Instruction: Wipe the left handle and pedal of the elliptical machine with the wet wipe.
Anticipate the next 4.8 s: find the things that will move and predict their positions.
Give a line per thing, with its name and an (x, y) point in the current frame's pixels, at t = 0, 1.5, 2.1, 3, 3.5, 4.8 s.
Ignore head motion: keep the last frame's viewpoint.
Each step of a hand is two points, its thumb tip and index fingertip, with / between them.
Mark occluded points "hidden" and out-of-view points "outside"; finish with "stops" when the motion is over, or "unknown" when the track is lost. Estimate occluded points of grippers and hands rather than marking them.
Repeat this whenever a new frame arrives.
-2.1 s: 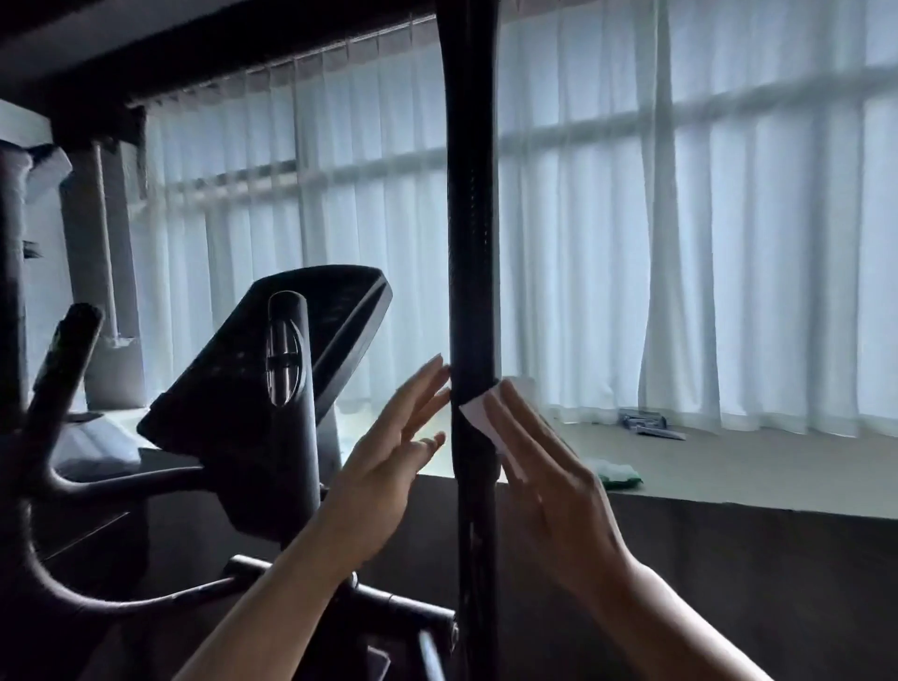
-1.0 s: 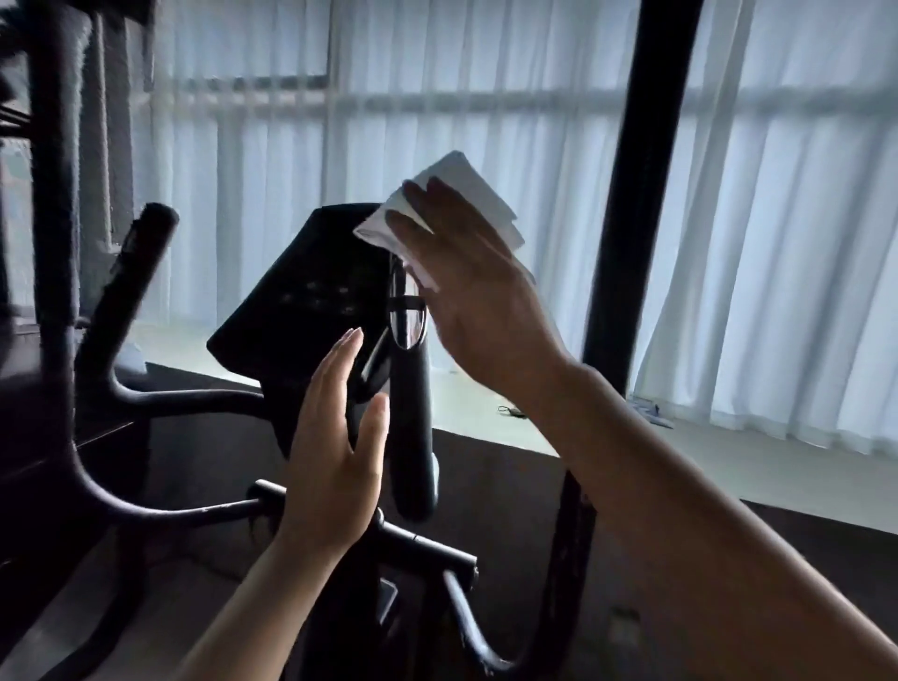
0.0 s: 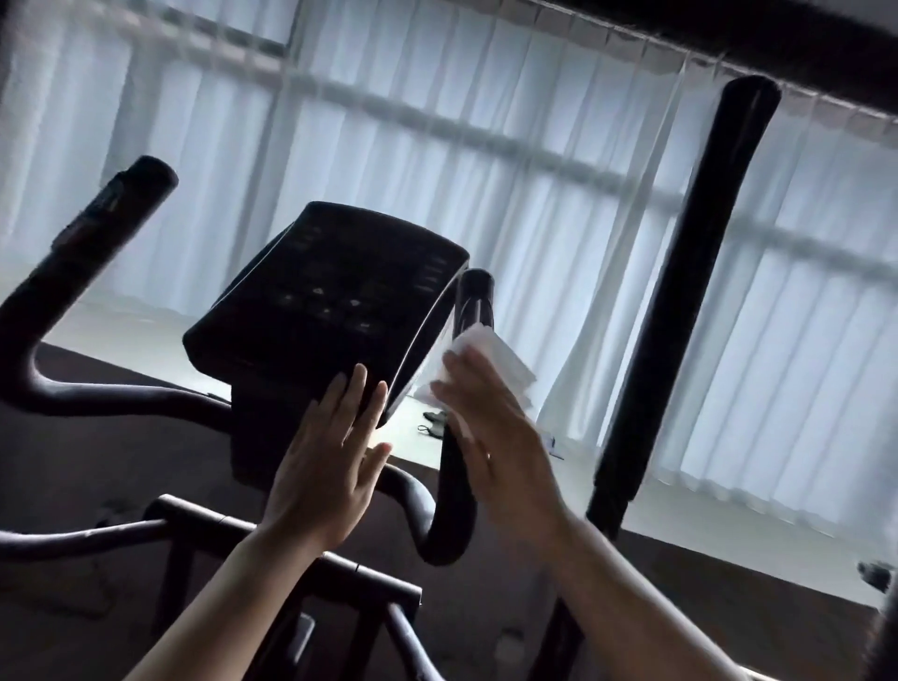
white wet wipe: (480, 371) (476, 498) (443, 498) (467, 539) (363, 501) (306, 502)
left hand: (390, 439)/(379, 386) (468, 500)/(457, 449) (528, 542)/(502, 456) (412, 520)/(410, 468) (257, 534)/(263, 494) (309, 499)/(293, 511)
right hand: (453, 416)/(441, 379) (463, 535)/(460, 486) (451, 504)/(424, 490) (463, 572)/(459, 524) (357, 554)/(354, 533) (419, 484)/(433, 455)

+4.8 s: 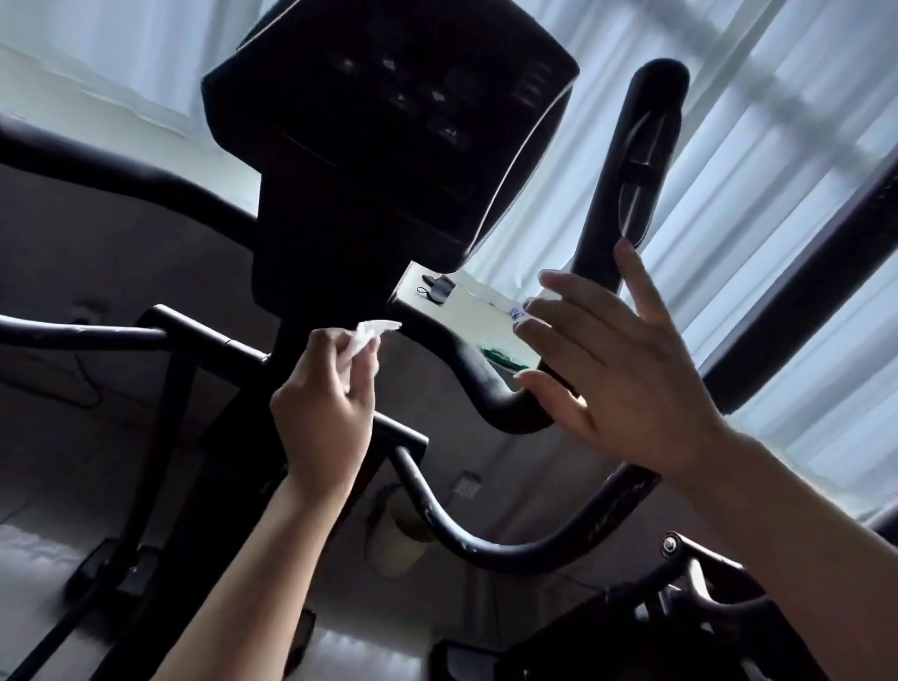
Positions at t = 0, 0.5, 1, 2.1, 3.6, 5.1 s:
white wet wipe: (362, 341) (417, 333) (416, 342) (397, 323) (522, 368) (650, 398)
left hand: (365, 338)/(346, 348) (450, 344)/(454, 327) (436, 373)/(447, 331) (424, 333)/(423, 306) (494, 371)/(530, 352) (662, 441)/(675, 396)
right hand: (522, 346)/(533, 316) (534, 344)/(525, 335) (533, 343)/(528, 337) (537, 336)/(529, 334) (618, 282)/(594, 202) (718, 422)/(687, 338)

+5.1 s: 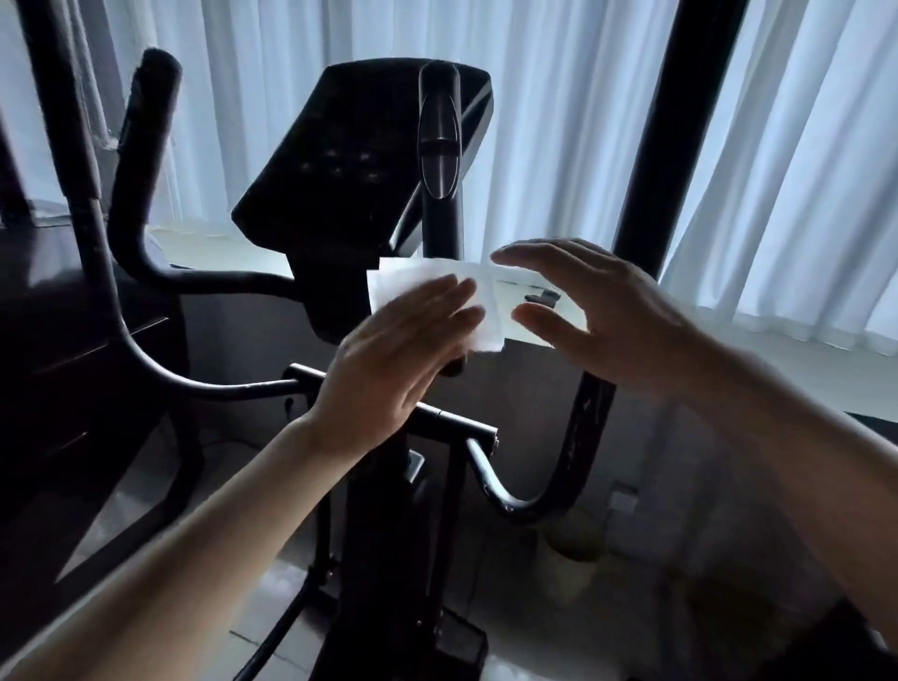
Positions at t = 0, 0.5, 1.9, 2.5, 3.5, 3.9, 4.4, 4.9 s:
white wet wipe: (436, 299) (453, 239) (445, 369) (460, 381) outside outside (724, 259) (684, 554)
left hand: (462, 330)/(470, 294) (427, 215)/(420, 202) (400, 305)/(438, 308) (397, 303)/(451, 314) (622, 88)/(623, 7) (739, 57)/outside (804, 218)/(833, 128) (673, 538)/(670, 540)
right hand: (510, 303)/(492, 249) (474, 189)/(458, 204) (443, 401)/(444, 362) (456, 378)/(454, 362) (728, 1)/(699, 35) outside (714, 251)/(690, 229) (683, 537)/(678, 541)

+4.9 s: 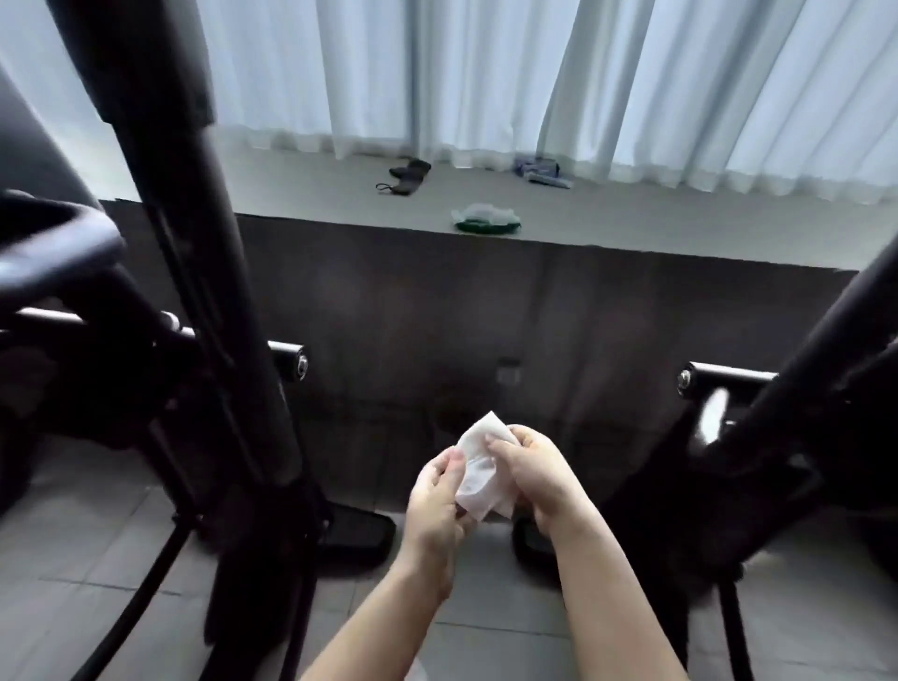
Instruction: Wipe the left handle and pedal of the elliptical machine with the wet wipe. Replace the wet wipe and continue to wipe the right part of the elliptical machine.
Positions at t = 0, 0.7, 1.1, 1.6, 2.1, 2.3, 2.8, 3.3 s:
white wet wipe: (484, 465) (389, 361) (315, 277) (282, 242) (281, 164) outside outside hidden
left hand: (467, 453)/(474, 449) (385, 383)/(397, 385) (332, 279)/(320, 296) (285, 226)/(282, 239) (341, 112)/(308, 129) outside unknown
right hand: (486, 444)/(479, 451) (372, 343)/(384, 349) (289, 269)/(301, 272) (275, 225)/(258, 280) (226, 143)/(216, 160) outside outside unknown

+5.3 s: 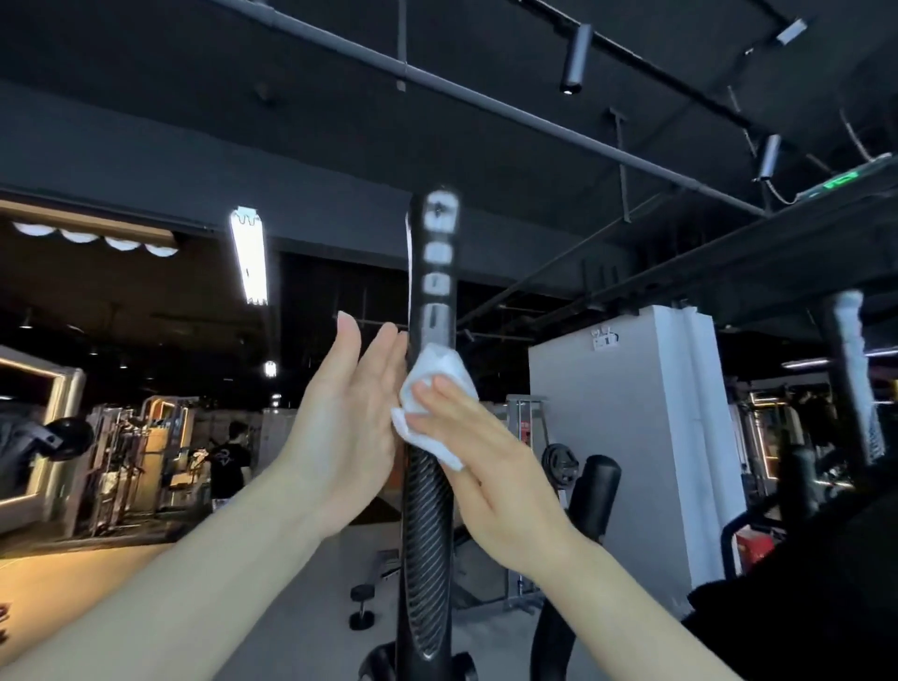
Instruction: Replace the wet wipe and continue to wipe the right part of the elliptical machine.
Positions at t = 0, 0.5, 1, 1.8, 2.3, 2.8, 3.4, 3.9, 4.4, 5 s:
white wet wipe: (435, 400) (431, 402) (427, 403) (488, 403) (513, 407) (461, 529) (437, 632) outside hidden hidden

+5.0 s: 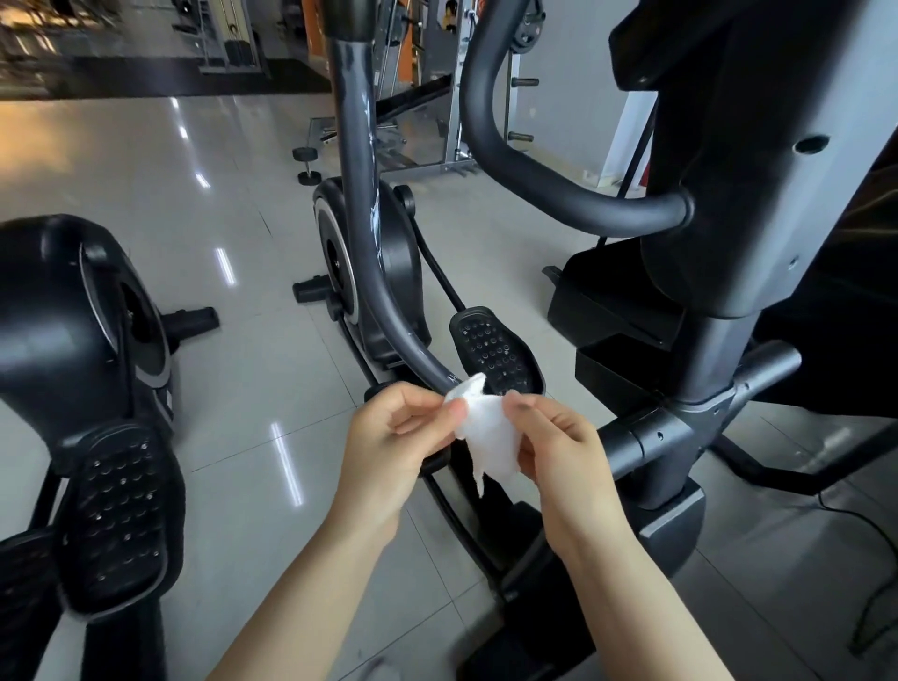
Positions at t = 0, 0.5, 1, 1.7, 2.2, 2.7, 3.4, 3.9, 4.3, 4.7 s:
white wet wipe: (488, 433) (468, 450) (507, 449) (533, 407) (487, 405) (500, 411) (489, 401) (491, 410) (413, 349) (493, 419)
left hand: (459, 405)/(450, 416) (427, 390)/(432, 400) (465, 444)/(461, 423) (437, 409)/(440, 412) (397, 373)/(399, 381) (412, 397)/(417, 405) (379, 362)/(383, 369) (371, 348)/(368, 308) (354, 336)/(361, 301) (375, 346)/(371, 311)
right hand: (508, 397)/(481, 421) (472, 429)/(497, 406) (564, 398)/(543, 422) (501, 427)/(518, 420) (421, 397)/(460, 370) (455, 416)/(480, 387) (465, 406)/(485, 393) (458, 425)/(492, 394) (399, 363)/(419, 337) (506, 418)/(502, 410)

